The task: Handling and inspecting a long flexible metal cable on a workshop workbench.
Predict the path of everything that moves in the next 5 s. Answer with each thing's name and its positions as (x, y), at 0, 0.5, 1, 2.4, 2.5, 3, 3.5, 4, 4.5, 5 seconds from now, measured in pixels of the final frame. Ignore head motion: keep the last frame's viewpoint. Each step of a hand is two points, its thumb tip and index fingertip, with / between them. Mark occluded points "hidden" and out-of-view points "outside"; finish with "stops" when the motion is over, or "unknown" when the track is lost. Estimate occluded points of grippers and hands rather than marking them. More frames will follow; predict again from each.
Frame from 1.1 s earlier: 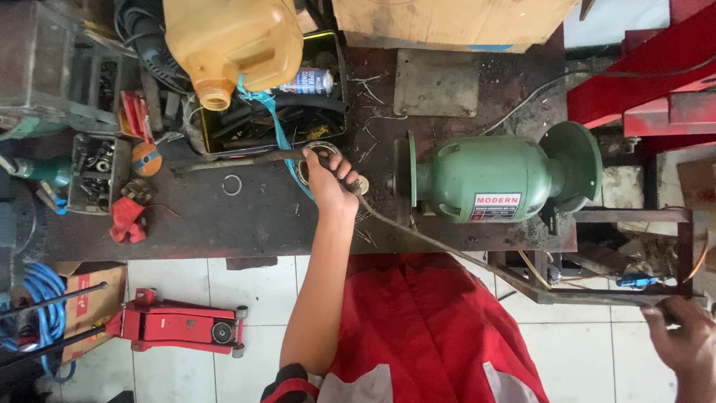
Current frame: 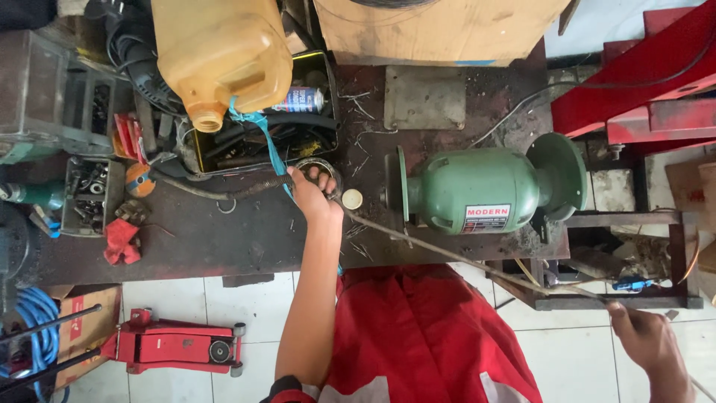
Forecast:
left hand: (289, 168)/(305, 172) (285, 172)/(301, 176) (284, 181)/(302, 186) (302, 186)/(313, 188) (295, 189)/(306, 186) (294, 188)/(304, 188) (288, 169)/(301, 176) (292, 173)/(307, 173) (298, 184)/(318, 181) (272, 184)/(285, 188)
right hand: (613, 303)/(618, 325) (607, 300)/(614, 334) (602, 308)/(614, 341) (612, 313)/(622, 347) (604, 311)/(616, 343) (613, 309)/(619, 331) (611, 307)/(622, 312) (617, 298)/(630, 302) (603, 294)/(612, 307) (562, 279)/(561, 282)

